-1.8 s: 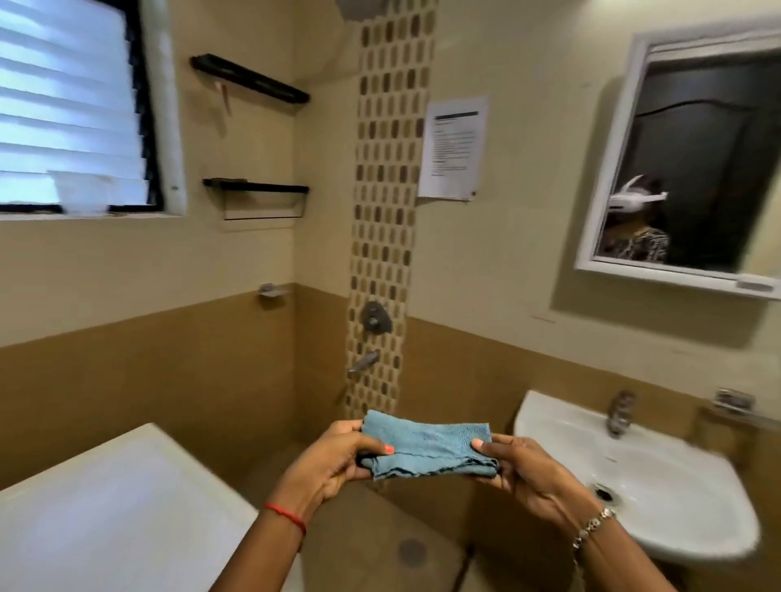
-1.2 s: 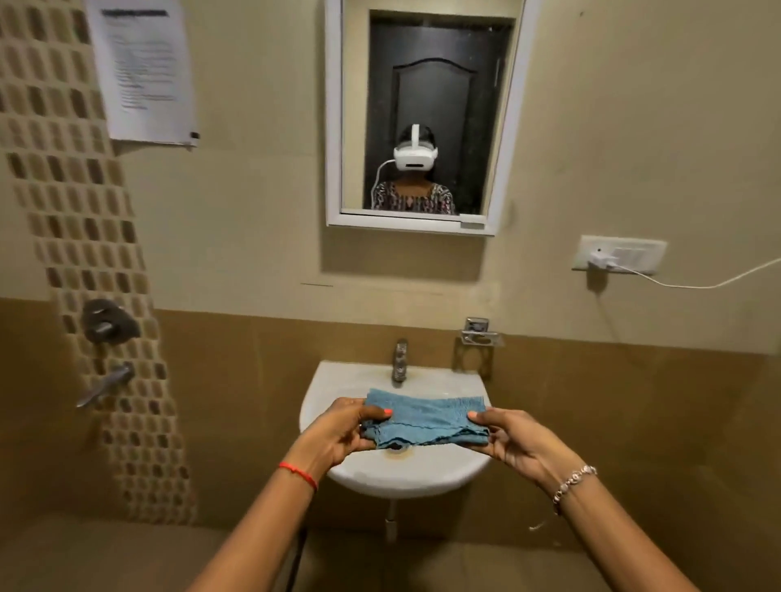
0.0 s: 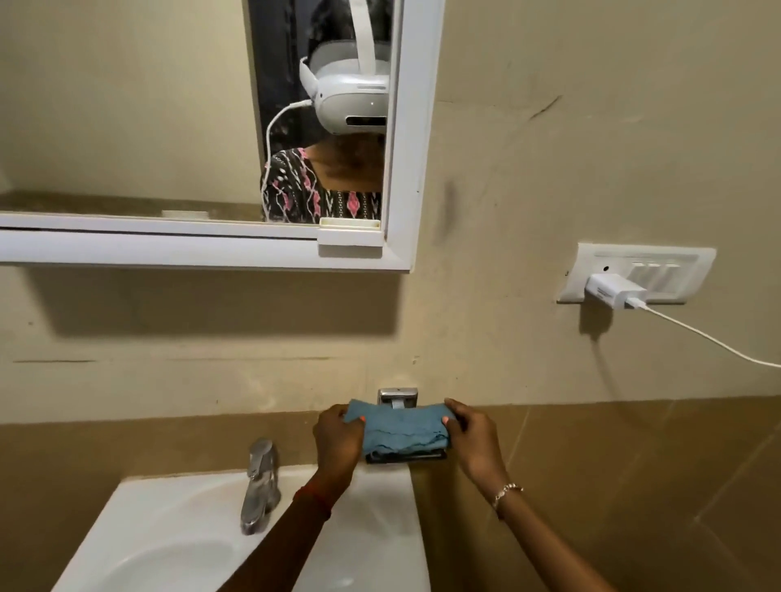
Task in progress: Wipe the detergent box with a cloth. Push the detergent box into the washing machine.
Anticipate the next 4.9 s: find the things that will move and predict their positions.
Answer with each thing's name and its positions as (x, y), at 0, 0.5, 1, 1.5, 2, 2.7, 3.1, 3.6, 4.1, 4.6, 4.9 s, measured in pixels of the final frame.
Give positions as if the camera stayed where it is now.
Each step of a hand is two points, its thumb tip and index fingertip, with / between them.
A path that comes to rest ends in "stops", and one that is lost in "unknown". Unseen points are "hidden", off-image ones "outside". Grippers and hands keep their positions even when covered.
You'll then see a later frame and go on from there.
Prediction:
folded blue cloth: (400, 430) (397, 435) (373, 432) (373, 432) hidden hidden hidden hidden hidden hidden hidden
left hand: (358, 421)/(357, 414) (391, 422)/(372, 388) (366, 460)/(345, 415) outside unknown
right hand: (446, 419)/(447, 402) (420, 429)/(419, 416) (389, 448)/(396, 425) outside unknown

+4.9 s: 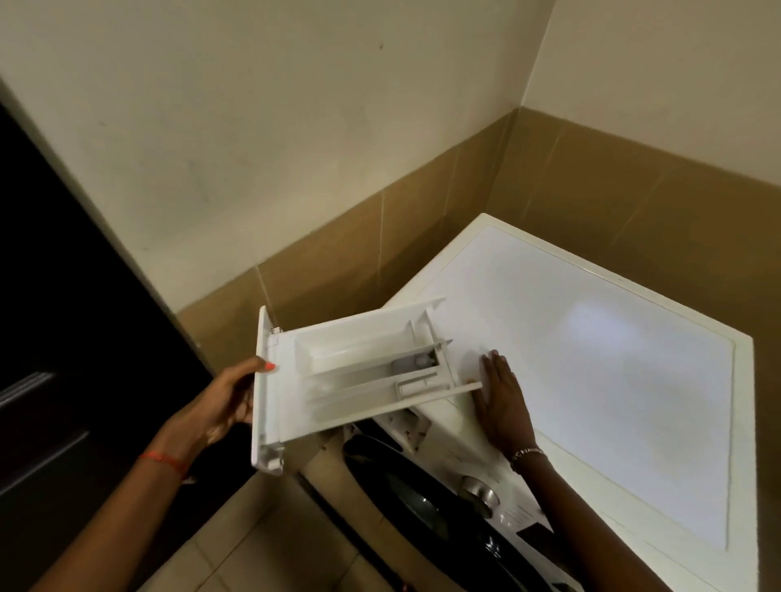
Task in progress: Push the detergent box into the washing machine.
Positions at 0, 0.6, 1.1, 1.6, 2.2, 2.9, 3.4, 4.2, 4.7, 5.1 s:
white detergent drawer: (351, 372) (277, 466) (296, 471) (304, 464) (317, 467) (331, 460) (353, 434) stops
left hand: (274, 371)/(290, 368) (206, 486)/(213, 479) (241, 498)/(254, 488) (249, 502)/(263, 493) (261, 513)/(276, 500) (288, 498)/(295, 489) (325, 448)/(329, 445) (322, 443)/(323, 440) (321, 440)/(318, 447) (321, 440)/(321, 449)
right hand: (473, 383)/(487, 353) (415, 371)/(429, 343) (415, 371)/(430, 343) (423, 372)/(428, 347) (423, 372)/(428, 346) (425, 372)/(429, 346) (432, 367)/(430, 348) (418, 371)/(428, 347) stops

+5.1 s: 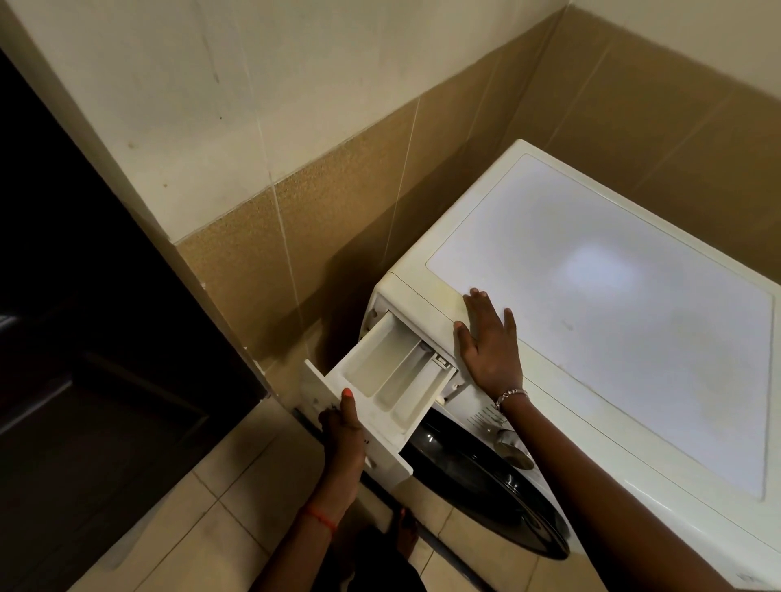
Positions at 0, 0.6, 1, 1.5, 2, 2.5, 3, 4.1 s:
white detergent drawer: (381, 388) (405, 364) (413, 344) (413, 345) (411, 358) (390, 387) (379, 399) (415, 358)
left hand: (349, 393)/(345, 400) (398, 343)/(386, 358) (407, 318)/(401, 330) (406, 319)/(398, 330) (397, 331)/(390, 342) (358, 375)/(360, 373) (334, 400)/(345, 395) (391, 329)/(403, 331)
right hand: (459, 320)/(467, 293) (465, 317)/(466, 293) (475, 318)/(465, 293) (473, 320)/(464, 291) (472, 322)/(465, 290) (470, 323)/(466, 291) (469, 325)/(466, 292) (482, 319)/(467, 293)

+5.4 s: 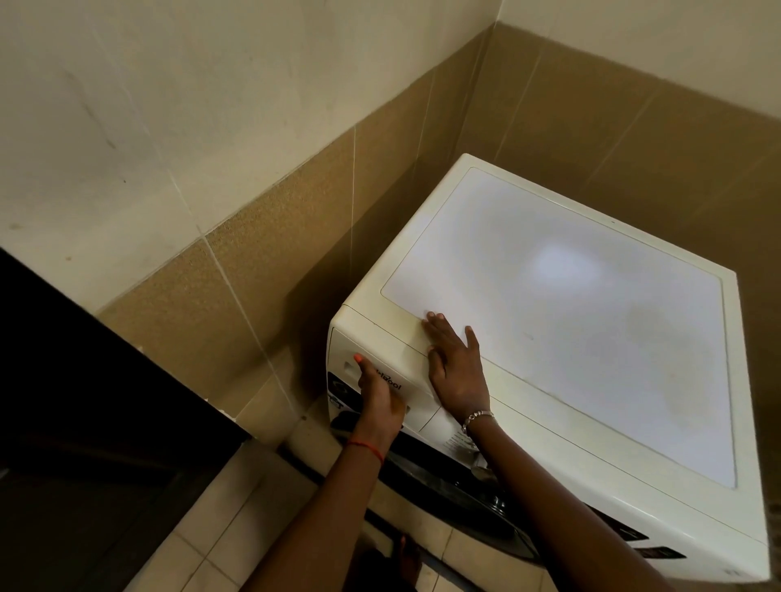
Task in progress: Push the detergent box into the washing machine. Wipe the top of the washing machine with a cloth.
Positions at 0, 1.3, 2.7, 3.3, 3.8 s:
left hand: (364, 353)/(385, 351) (469, 317)/(451, 300) outside outside outside
right hand: (436, 347)/(424, 316) (478, 350)/(477, 311) outside outside outside

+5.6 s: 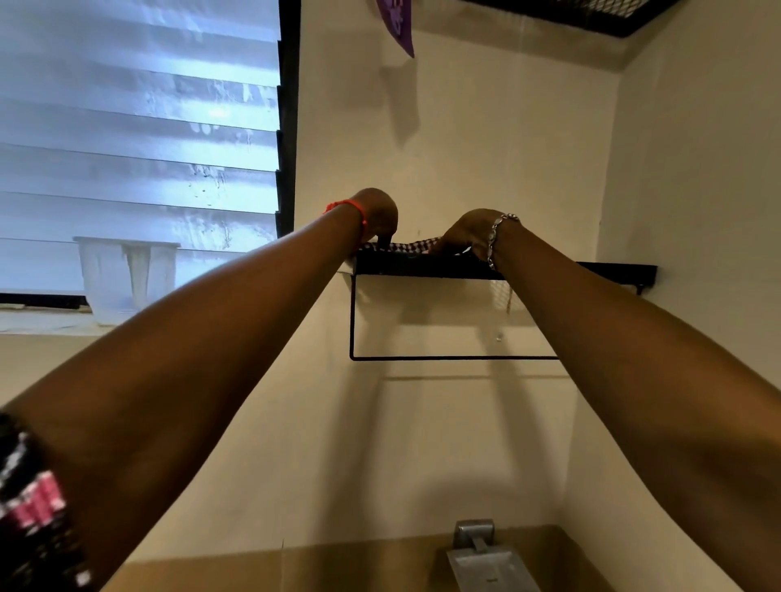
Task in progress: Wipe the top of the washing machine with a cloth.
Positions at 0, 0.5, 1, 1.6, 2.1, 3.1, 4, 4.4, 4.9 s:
checkered cloth: hidden (427, 210) (426, 251) hidden hidden hidden hidden hidden hidden

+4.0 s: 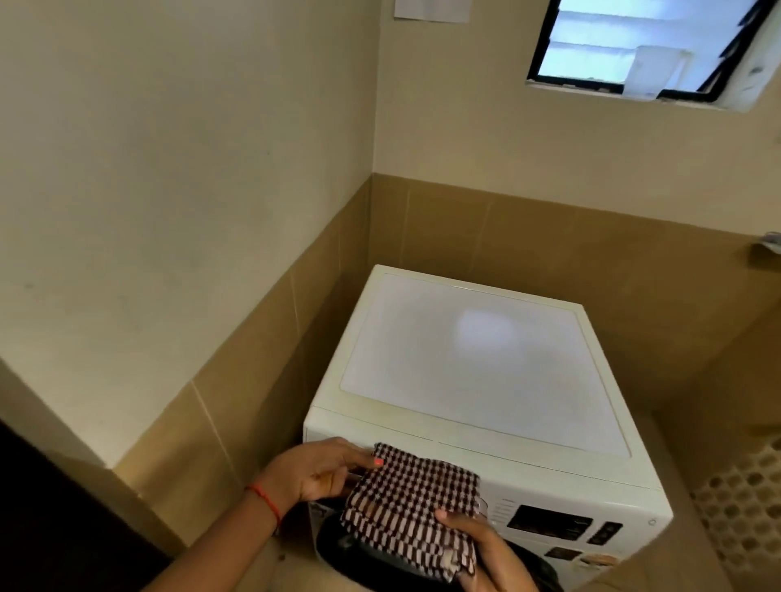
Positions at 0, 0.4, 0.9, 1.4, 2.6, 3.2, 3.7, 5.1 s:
checkered cloth: (412, 509) (383, 370) (349, 396) (364, 362) (378, 296) (383, 285) (467, 293) (440, 433)
left hand: (384, 470)/(391, 469) (315, 397)/(319, 396) (319, 385)/(314, 374) (351, 365)/(335, 343) (393, 357)/(358, 325) (393, 357)/(360, 323) (390, 358)/(354, 344) (390, 355)/(360, 329)
right hand: (425, 531)/(420, 493) (378, 402)/(360, 363) (315, 414)/(319, 393) (335, 385)/(336, 362) (359, 291)/(357, 285) (365, 281)/(367, 271) (447, 283)/(461, 277) (410, 440)/(419, 408)

